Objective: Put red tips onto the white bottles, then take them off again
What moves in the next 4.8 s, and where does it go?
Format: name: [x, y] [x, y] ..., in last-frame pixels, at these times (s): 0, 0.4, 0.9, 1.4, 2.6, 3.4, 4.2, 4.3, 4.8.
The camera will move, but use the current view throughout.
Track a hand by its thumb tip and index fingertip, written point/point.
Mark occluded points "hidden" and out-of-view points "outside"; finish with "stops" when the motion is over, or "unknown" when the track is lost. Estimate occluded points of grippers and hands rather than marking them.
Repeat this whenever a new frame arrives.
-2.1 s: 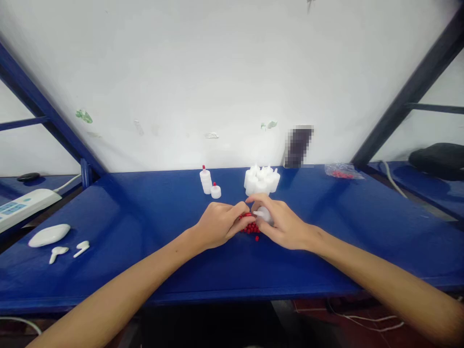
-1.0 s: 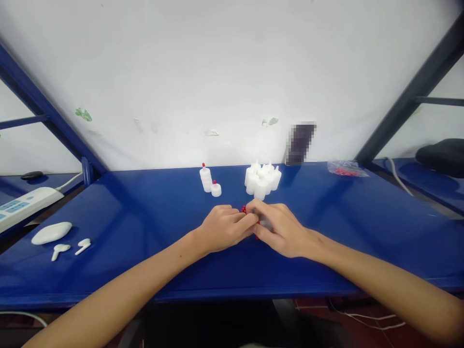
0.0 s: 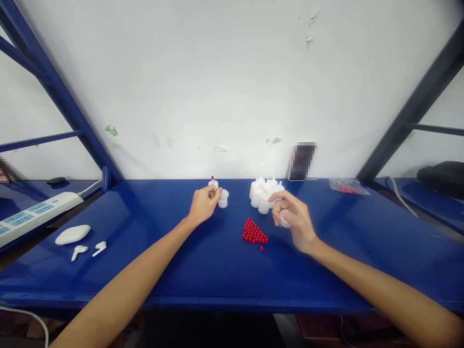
white plastic nozzle cap: [285, 218] [272, 214] [265, 218] [269, 232] [222, 190] stops
white plastic nozzle cap: hidden hidden hidden hidden [273, 218] hidden [272, 232] [272, 232] [254, 214]
small red tip: hidden hidden [255, 218] hidden [219, 185] [223, 184] stops
small red tip: [261, 248] [261, 248] [261, 248] [261, 248] [261, 248] [262, 249] [265, 232] [261, 228] [244, 212]
left hand: [222, 190]/[216, 200] [225, 189]/[221, 196] [257, 221]/[258, 219] [259, 237]/[261, 236] [226, 186]/[226, 185] [261, 253]/[263, 245] [260, 233]/[264, 230] [259, 234]/[265, 231] [246, 217]/[246, 215]
right hand: [280, 213]/[271, 204] [270, 213]/[266, 209] [259, 219]/[252, 213] [256, 238]/[250, 231] [267, 218]/[265, 222] [273, 208]/[263, 206] [258, 236]/[267, 240] [258, 234]/[267, 241] [269, 209]/[261, 199]

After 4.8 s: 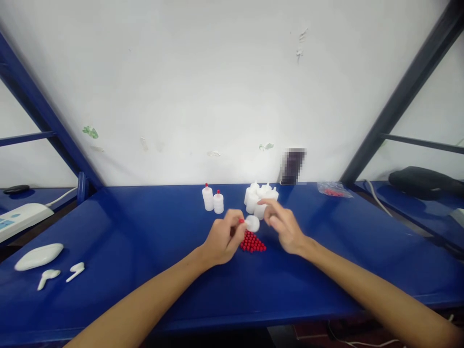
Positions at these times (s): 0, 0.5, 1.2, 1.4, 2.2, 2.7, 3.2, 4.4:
white plastic nozzle cap: [252, 223] [218, 192] stops
white plastic nozzle cap: hidden [259, 208] [263, 216] [261, 217] stops
small red tip: [241, 221] [209, 187] [216, 188] stops
left hand: [243, 226]/[244, 224] [215, 190]/[214, 189] [216, 190]/[215, 184] [233, 215]/[231, 217] [240, 247]/[229, 243] [243, 241]/[232, 239] [245, 242]/[234, 239] [240, 254]/[232, 235]
right hand: [267, 217]/[257, 206] [266, 209]/[261, 203] [262, 213]/[262, 212] [259, 215]/[256, 212] [258, 222]/[254, 220] stops

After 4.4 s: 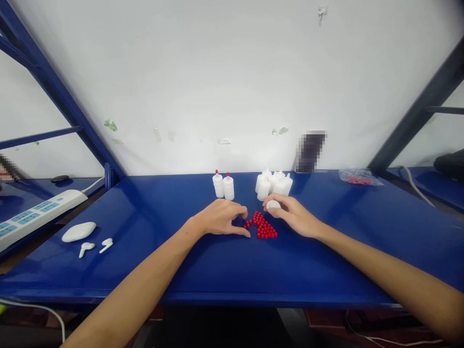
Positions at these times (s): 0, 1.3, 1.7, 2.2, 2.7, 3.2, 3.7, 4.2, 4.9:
left hand: [251, 238]/[243, 221] [255, 226]/[244, 223] [250, 226]/[244, 224] [252, 229]/[256, 223] [250, 227]/[255, 225] [250, 229]/[253, 225] [255, 228]/[245, 224] stops
right hand: [268, 209]/[264, 209] [275, 213]/[267, 214] [274, 214]/[262, 204] [273, 213]/[261, 198] stops

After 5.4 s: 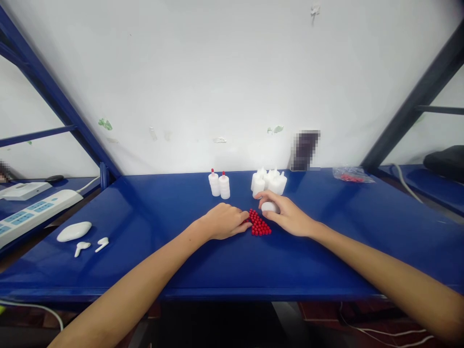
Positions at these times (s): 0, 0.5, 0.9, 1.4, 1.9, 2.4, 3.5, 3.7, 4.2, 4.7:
white plastic nozzle cap: [268, 208] [268, 207] [265, 215] [266, 218] [266, 222] [270, 228] [270, 229] [272, 232] [239, 197] [236, 193]
small red tip: hidden hidden [257, 215] [258, 219] hidden hidden hidden hidden [232, 194] hidden
left hand: [250, 225]/[240, 223] [249, 223]/[237, 224] [259, 218]/[249, 223] [262, 222]/[250, 227] [262, 225]/[250, 231] [265, 234]/[250, 236] [263, 233]/[253, 236] [267, 234]/[254, 238] [238, 194]/[227, 211] [236, 191]/[229, 204]
right hand: [266, 212]/[255, 200] [264, 210]/[257, 206] [260, 221]/[257, 218] [261, 226]/[263, 223] [260, 227]/[269, 230] [263, 237]/[271, 235] [259, 239]/[272, 234] [262, 237]/[276, 237] [266, 200]/[271, 203] [277, 200]/[279, 208]

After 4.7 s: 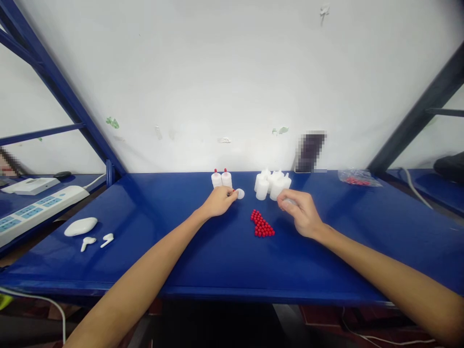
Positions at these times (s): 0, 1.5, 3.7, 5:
white plastic nozzle cap: [289, 204] [277, 229] [237, 191] [237, 191]
white plastic nozzle cap: hidden hidden [276, 223] [235, 178]
left hand: [239, 192]/[232, 204] [278, 236]/[260, 233] [280, 227]/[261, 225] [234, 174]/[223, 187]
right hand: [282, 201]/[283, 209] [264, 237]/[256, 219] [274, 231]/[255, 197] [269, 199]/[264, 202]

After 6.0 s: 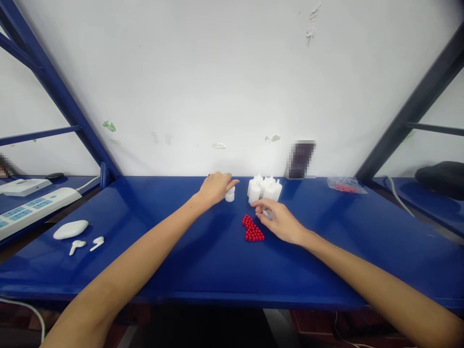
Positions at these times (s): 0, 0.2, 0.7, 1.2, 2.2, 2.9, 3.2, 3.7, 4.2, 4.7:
white plastic nozzle cap: [268, 214] [264, 218] [264, 213] [264, 208] [263, 223] [264, 222] [265, 223] [266, 227] [266, 227] [269, 219]
small red tip: hidden [229, 204] [229, 211] [232, 214] hidden [254, 223] hidden hidden hidden hidden
left hand: [237, 182]/[227, 188] [237, 183]/[227, 186] [229, 208]/[224, 207] [233, 213]/[234, 214] [252, 223]/[250, 223] [252, 225]/[251, 223] [252, 226]/[252, 226] [250, 228]/[258, 226] [255, 230]/[257, 227] [256, 223]/[261, 221]
right hand: [260, 215]/[251, 208] [261, 216]/[251, 216] [264, 207]/[258, 209] [264, 213]/[257, 211] [255, 225]/[260, 226] [254, 226]/[260, 226] [254, 224]/[261, 229] [253, 226]/[262, 235] [257, 228]/[267, 234] [256, 221]/[266, 229]

